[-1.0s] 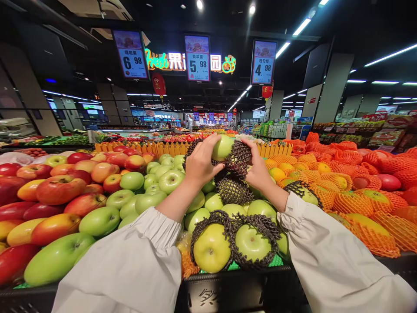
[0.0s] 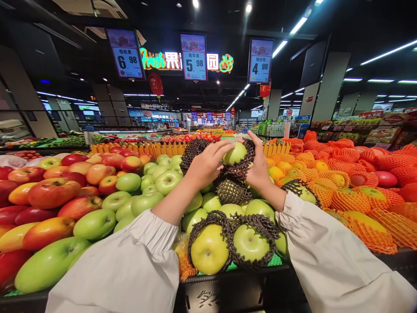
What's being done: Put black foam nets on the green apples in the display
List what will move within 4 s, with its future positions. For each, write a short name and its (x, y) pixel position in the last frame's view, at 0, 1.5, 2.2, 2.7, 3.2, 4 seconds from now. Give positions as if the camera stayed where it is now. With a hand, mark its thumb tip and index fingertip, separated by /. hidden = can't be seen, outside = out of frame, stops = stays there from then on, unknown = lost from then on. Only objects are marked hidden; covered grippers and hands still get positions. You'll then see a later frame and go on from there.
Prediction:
green apple: (235, 154) (232, 158) (221, 149) (224, 152) (228, 152) (254, 149)
black foam net: (244, 161) (234, 158) (222, 151) (224, 153) (226, 153) (248, 148)
left hand: (217, 162)/(233, 146) (237, 166)/(229, 147) (210, 144)/(213, 150) (212, 145)/(215, 152) (221, 146)/(222, 150) (222, 147)/(223, 145)
right hand: (229, 164)/(247, 131) (236, 169)/(241, 136) (249, 148)/(250, 138) (239, 162)/(238, 144) (226, 167)/(236, 149) (243, 158)/(258, 138)

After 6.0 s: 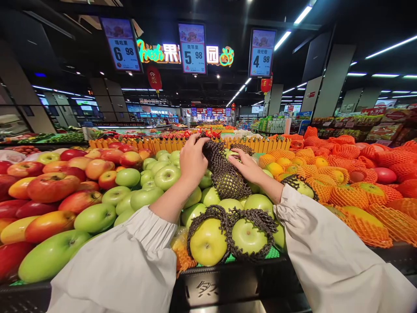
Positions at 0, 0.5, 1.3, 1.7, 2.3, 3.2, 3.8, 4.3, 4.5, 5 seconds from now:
green apple: (205, 179) (205, 179) (207, 175) (207, 175) (207, 149) (218, 141) (227, 150) (233, 154) (230, 150) (228, 147)
black foam net: hidden (242, 151) (244, 147) (244, 152) (255, 142) (240, 148) (241, 149) (240, 153) (233, 149) (232, 147)
left hand: (200, 154)/(210, 143) (201, 163)/(197, 159) (210, 182)/(211, 173) (201, 189)/(211, 173) (204, 160)/(210, 140) (215, 154)/(218, 128) (216, 162)/(233, 142) (219, 165)/(241, 142) (223, 160)/(229, 134) (218, 160)/(222, 132)
right hand: (228, 157)/(228, 151) (227, 158)/(216, 161) (241, 158)/(246, 151) (241, 160)/(247, 157) (242, 150)/(252, 149) (234, 160)/(237, 159) (229, 164)/(234, 156) (230, 166)/(231, 154) (232, 158)/(233, 144) (231, 158)/(240, 131)

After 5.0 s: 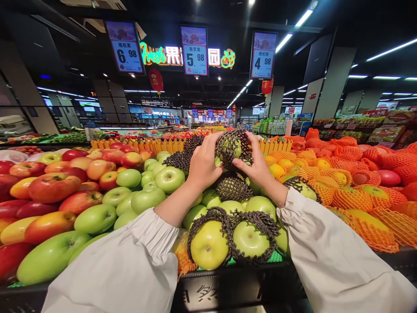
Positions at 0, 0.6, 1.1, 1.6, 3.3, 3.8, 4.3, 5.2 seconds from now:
green apple: (230, 149) (227, 145) (230, 146) (233, 153) hidden hidden hidden (142, 179)
black foam net: (234, 149) (229, 145) (232, 148) (239, 153) hidden hidden hidden (141, 171)
left hand: (220, 162)/(224, 134) (219, 160)/(221, 129) (229, 163)/(224, 131) (237, 169)/(233, 139) (170, 152)/(144, 141) unknown
right hand: (233, 160)/(241, 132) (227, 164)/(227, 145) (240, 158)/(235, 159) (233, 161)/(235, 154) (242, 148)/(235, 142) (241, 149)/(234, 143) (241, 149)/(233, 144) (237, 150)/(232, 146)

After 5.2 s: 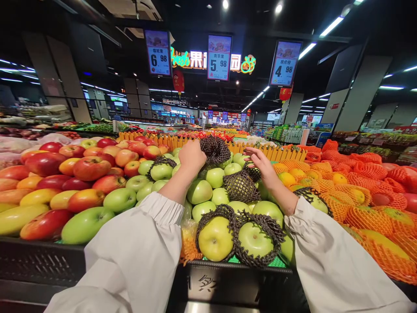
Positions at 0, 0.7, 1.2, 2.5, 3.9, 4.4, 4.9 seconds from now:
green apple: (215, 177) (215, 177) (215, 177) (217, 176) (237, 154) (241, 160) (236, 154)
black foam net: (212, 150) (232, 161) (235, 160) (252, 160) (255, 161) (259, 162) (238, 155)
left hand: (200, 152)/(199, 147) (236, 157)/(229, 159) (227, 155)/(232, 147) (222, 180)/(222, 171) (236, 146)/(239, 148) (251, 161)/(248, 151) (226, 141)/(231, 144)
right hand: (251, 154)/(245, 150) (241, 164)/(241, 151) (242, 165)/(244, 158) (241, 163)/(247, 164) (238, 170)/(238, 160) (237, 175)/(236, 159) (239, 166)/(244, 154)

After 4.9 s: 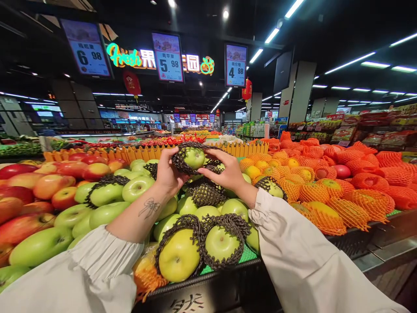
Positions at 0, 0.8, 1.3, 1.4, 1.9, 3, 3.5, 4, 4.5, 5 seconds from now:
green apple: (193, 158) (200, 160) (201, 162) (202, 162) (212, 154) (199, 169) (202, 165) (181, 153) (182, 175) (184, 180)
black foam net: (190, 160) (199, 161) (204, 162) (205, 162) (215, 154) (204, 171) (201, 164) (185, 148) (179, 167) (182, 174)
orange: hidden hidden hidden hidden hidden hidden hidden hidden (256, 178) (249, 169)
left hand: (179, 146)/(188, 148) (192, 150)/(199, 150) (203, 157)/(202, 155) (202, 156)/(202, 154) (202, 166)/(203, 160) (193, 174)/(195, 146) unknown
right hand: (198, 170)/(203, 156) (195, 180)/(201, 147) (196, 180)/(204, 150) (198, 178)/(205, 150) (202, 168)/(221, 139) (194, 187)/(197, 153) (195, 177)/(201, 152) (208, 152)/(218, 140) (251, 140)/(255, 138) (244, 173)/(248, 169)

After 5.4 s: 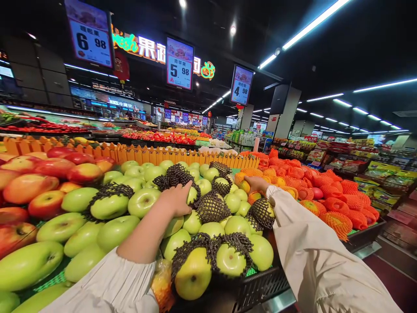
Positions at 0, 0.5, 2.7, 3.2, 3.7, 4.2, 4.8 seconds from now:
black foam net: (190, 188) (191, 190) (188, 200) stops
orange: (247, 185) (268, 138) (239, 181) (240, 180) (240, 180) (239, 180) (239, 175)
plastic-wrapped yellow fruit with orange net: (163, 283) (163, 283) (163, 283) (163, 283) (161, 281) (159, 282) (136, 263)
left hand: (189, 209)/(191, 180) (195, 200)/(192, 184) outside/(161, 279) (166, 270)/(155, 257) (170, 287)/(147, 262) (171, 289)/(140, 281) (145, 261)/(113, 244)
right hand: (246, 192)/(245, 183) (268, 131)/(265, 135) (241, 170)/(237, 171) (238, 170)/(235, 173) (237, 170)/(234, 172) (235, 170)/(233, 171) (228, 172)/(228, 169)

